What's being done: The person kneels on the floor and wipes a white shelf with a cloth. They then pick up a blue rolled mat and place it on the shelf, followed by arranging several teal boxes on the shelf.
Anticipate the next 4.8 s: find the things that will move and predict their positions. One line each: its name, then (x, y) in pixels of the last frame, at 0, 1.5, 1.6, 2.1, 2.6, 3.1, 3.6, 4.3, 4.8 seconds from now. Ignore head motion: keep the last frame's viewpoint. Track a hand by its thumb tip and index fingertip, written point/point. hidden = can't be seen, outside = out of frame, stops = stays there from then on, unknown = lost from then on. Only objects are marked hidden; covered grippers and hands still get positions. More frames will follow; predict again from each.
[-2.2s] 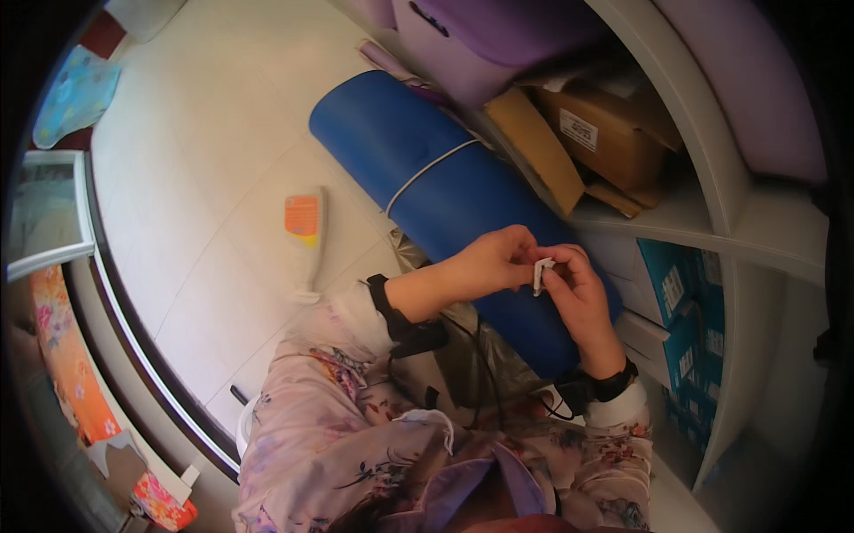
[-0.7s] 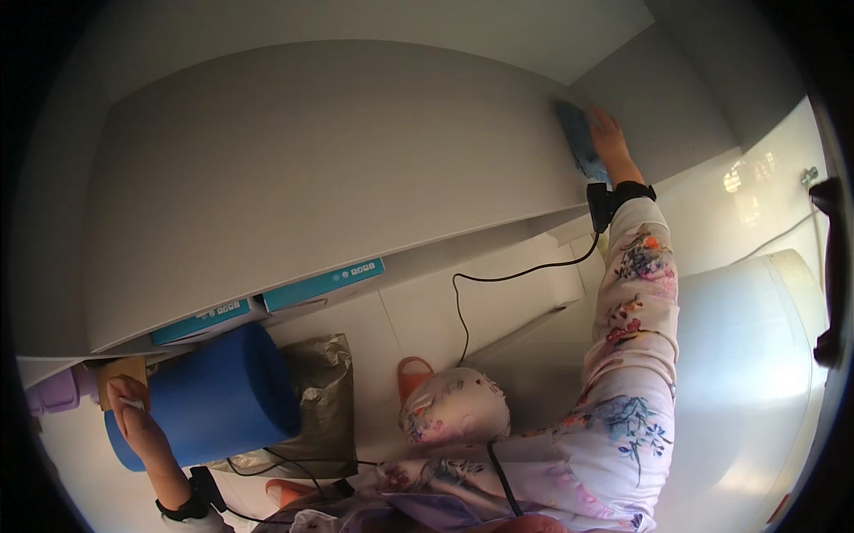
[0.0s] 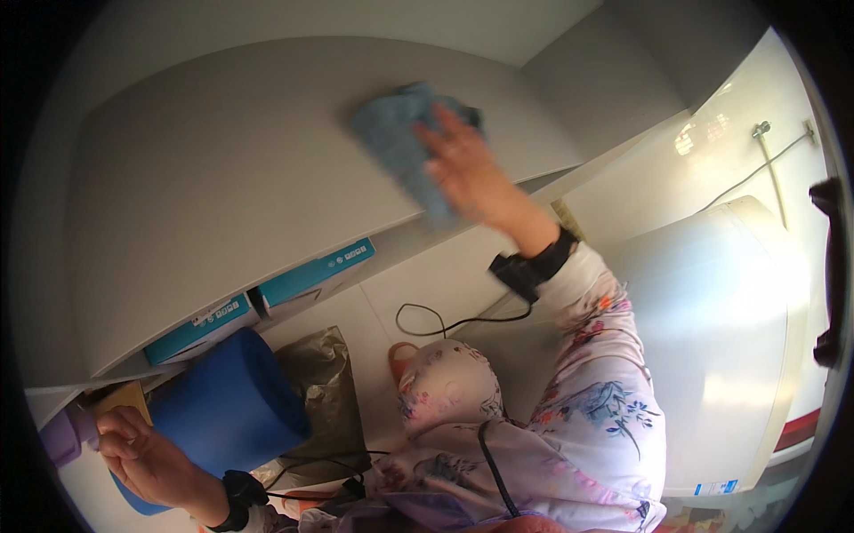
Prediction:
blue cleaning cloth: (411, 140) (510, 149) (464, 152) (121, 268) (135, 307) (122, 312) (135, 106) (393, 88) outside
left hand: (118, 442)/(127, 445) (123, 368)/(116, 370) (128, 364)/(119, 367) (133, 365)/(118, 358) (141, 359)/(124, 360) (136, 348)/(122, 352) (137, 350)/(126, 356) stops
right hand: (429, 168)/(422, 129) (525, 173)/(522, 140) (480, 193)/(476, 143) (124, 309)/(98, 205) (154, 302)/(108, 272) (143, 316)/(93, 309) (117, 107)/(126, 63) (382, 90)/(379, 83) outside

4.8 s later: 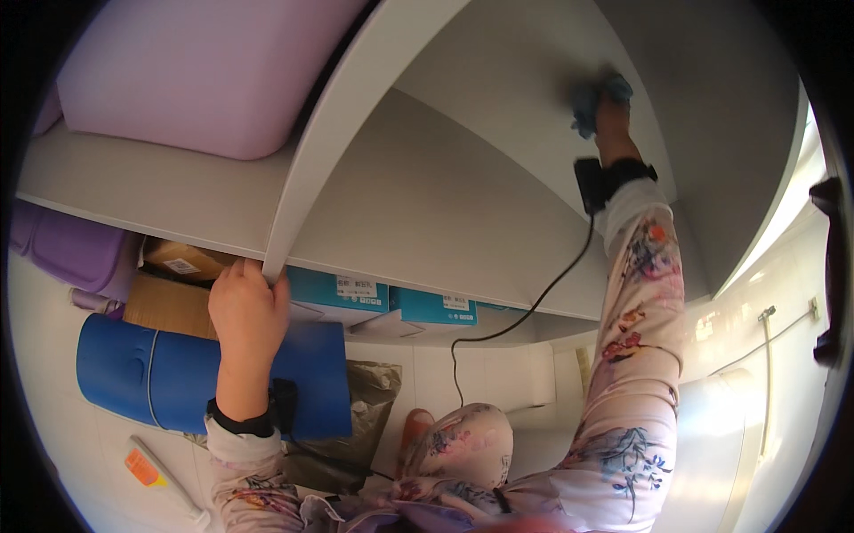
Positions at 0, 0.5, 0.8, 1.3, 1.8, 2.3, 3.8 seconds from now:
blue cleaning cloth: (594, 104) (447, 80) (444, 78) (386, 176) hidden hidden (461, 431)
left hand: (276, 275)/(259, 270) (276, 273)/(261, 264) (281, 275)/(266, 265) (282, 269)/(264, 268) (288, 276)/(272, 272) (306, 271)/(283, 244) unknown
right hand: (599, 93)/(607, 100) (457, 61)/(458, 34) (425, 36)/(419, 28) (359, 172)/(342, 145) (403, 103)/(395, 95) (470, 106)/(463, 94) (421, 422)/(370, 402)

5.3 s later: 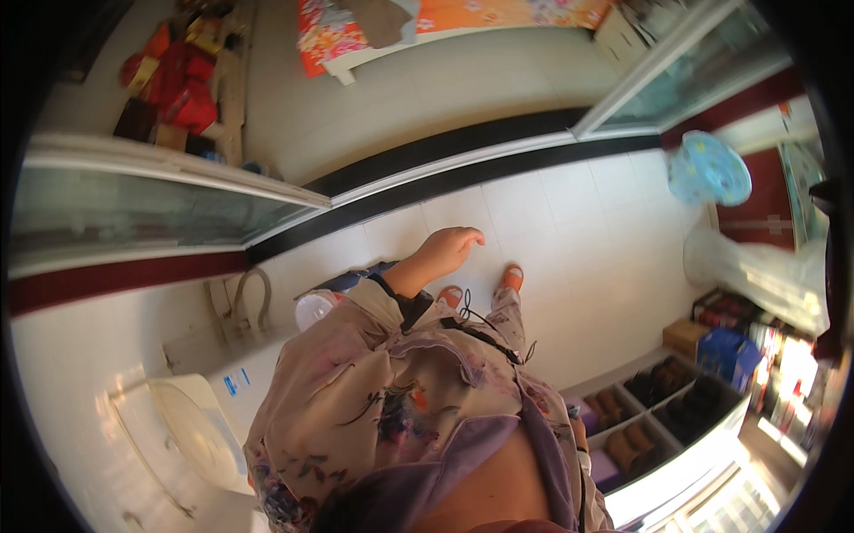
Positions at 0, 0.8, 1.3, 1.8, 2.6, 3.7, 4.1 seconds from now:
blue cleaning cloth: (574, 414) (611, 222) (579, 160) (485, 27) (360, 28) (245, 43) (215, 75)
left hand: (474, 240)/(480, 238) (375, 180)/(382, 182) (315, 124)/(318, 122) (277, 80)/(282, 81) (225, 136)/(226, 138) (220, 179)/(223, 180) (214, 173)/(220, 175)
right hand: (559, 415)/(564, 413) (609, 216)/(608, 214) (570, 155)/(574, 157) (478, 26)/(477, 27) (361, 22)/(364, 23) (241, 46)/(242, 47) (211, 76)/(213, 80)

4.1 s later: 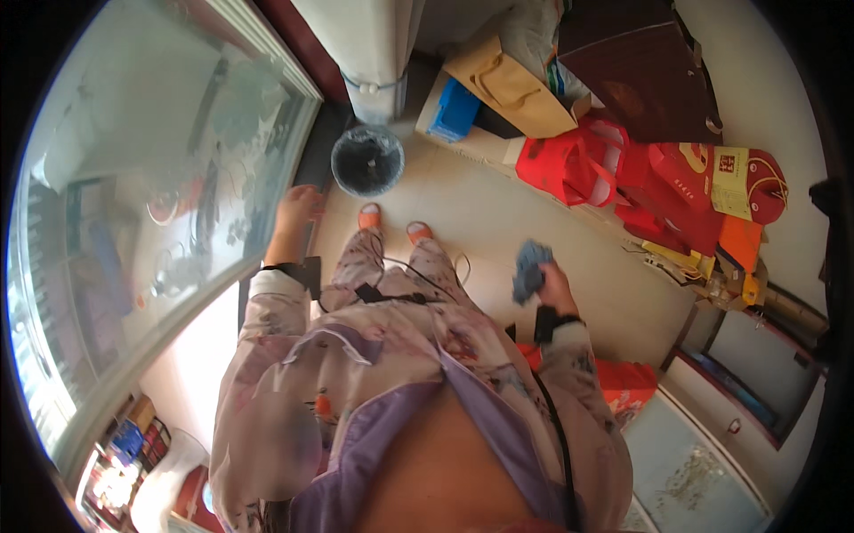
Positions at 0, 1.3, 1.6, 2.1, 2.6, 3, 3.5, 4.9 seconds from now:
blue cleaning cloth: (530, 270) (420, 274) (421, 241) (386, 214) (298, 176) (292, 135) (287, 56) (280, 80)
left hand: (311, 187)/(314, 186) (381, 440)/(377, 427) (408, 396)/(401, 384) (333, 361)/(325, 349) (189, 356)/(190, 348) (122, 266)/(126, 257) (111, 149)/(119, 145) (149, 79)/(156, 81)
right hand: (537, 264)/(530, 258) (401, 254)/(366, 252) (410, 220)/(387, 219) (379, 196)/(365, 196) (300, 151)/(294, 150) (298, 111)/(290, 112) (296, 36)/(291, 42) (285, 67)/(288, 72)

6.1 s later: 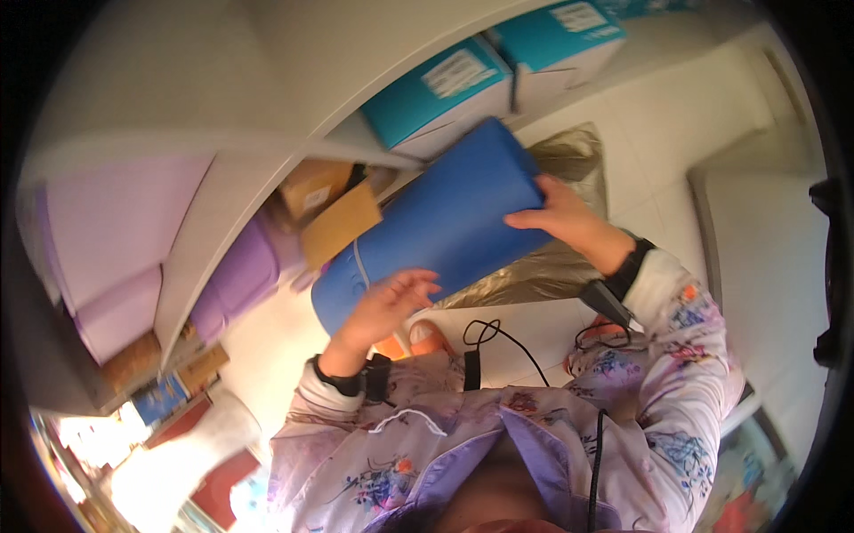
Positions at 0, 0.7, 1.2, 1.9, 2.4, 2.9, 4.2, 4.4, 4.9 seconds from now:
blue rolled mat: (434, 233) (505, 231) (595, 219) (518, 213) (537, 243) (553, 242) (551, 229) stops
thin purple roll tied with ribbons: (306, 280) (306, 280) (306, 280) (306, 280) (306, 280) (345, 251) (386, 252) (530, 27) outside
left hand: (420, 288)/(428, 278) (364, 286)/(379, 286) (334, 385)/(299, 288) (365, 445)/(289, 365) (392, 298)/(412, 290) (355, 227)/(362, 227) (683, 257)/(651, 150) (729, 292)/(745, 167) outside
right hand: (511, 223)/(522, 195) (683, 292)/(687, 206) unknown

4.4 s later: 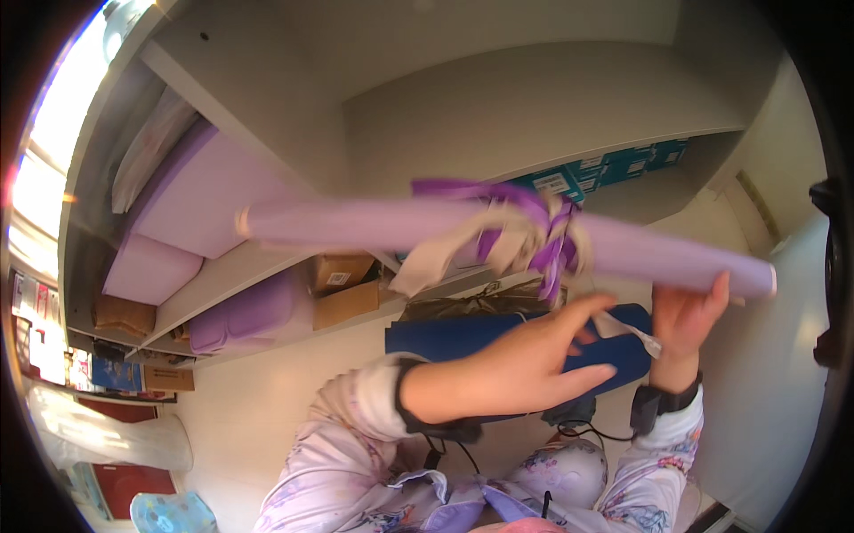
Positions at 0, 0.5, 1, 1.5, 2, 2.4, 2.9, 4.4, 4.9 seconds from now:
blue rolled mat: (500, 353) (500, 353) (500, 353) (500, 353) (513, 366) (520, 347) (553, 254) (341, 120) (341, 120)
thin purple roll tied with ribbons: (514, 233) (571, 155) (465, 45) (446, 61) (474, 59) (474, 59) (474, 59) hidden hidden
olive-gold plastic bag: (474, 305) (474, 305) (474, 305) (474, 305) (474, 305) (474, 305) (474, 305) (474, 305) (481, 350)
left hand: (593, 371)/(608, 306) (488, 181)/(497, 130) (409, 66)/(405, 45) (464, 81)/(450, 65) (373, 356)/(373, 371) (369, 379)/(365, 346) (327, 401)/(327, 356) (417, 338)/(428, 286) (410, 363)/(411, 360)
right hand: (725, 276)/(702, 243) (710, 149)/(688, 138) (673, 319)/(665, 299) (651, 384)/(664, 376) (654, 356)/(646, 356) (678, 355)/(680, 349) (788, 249)/(773, 213) (589, 256)/(585, 243) (544, 363)/(543, 358)

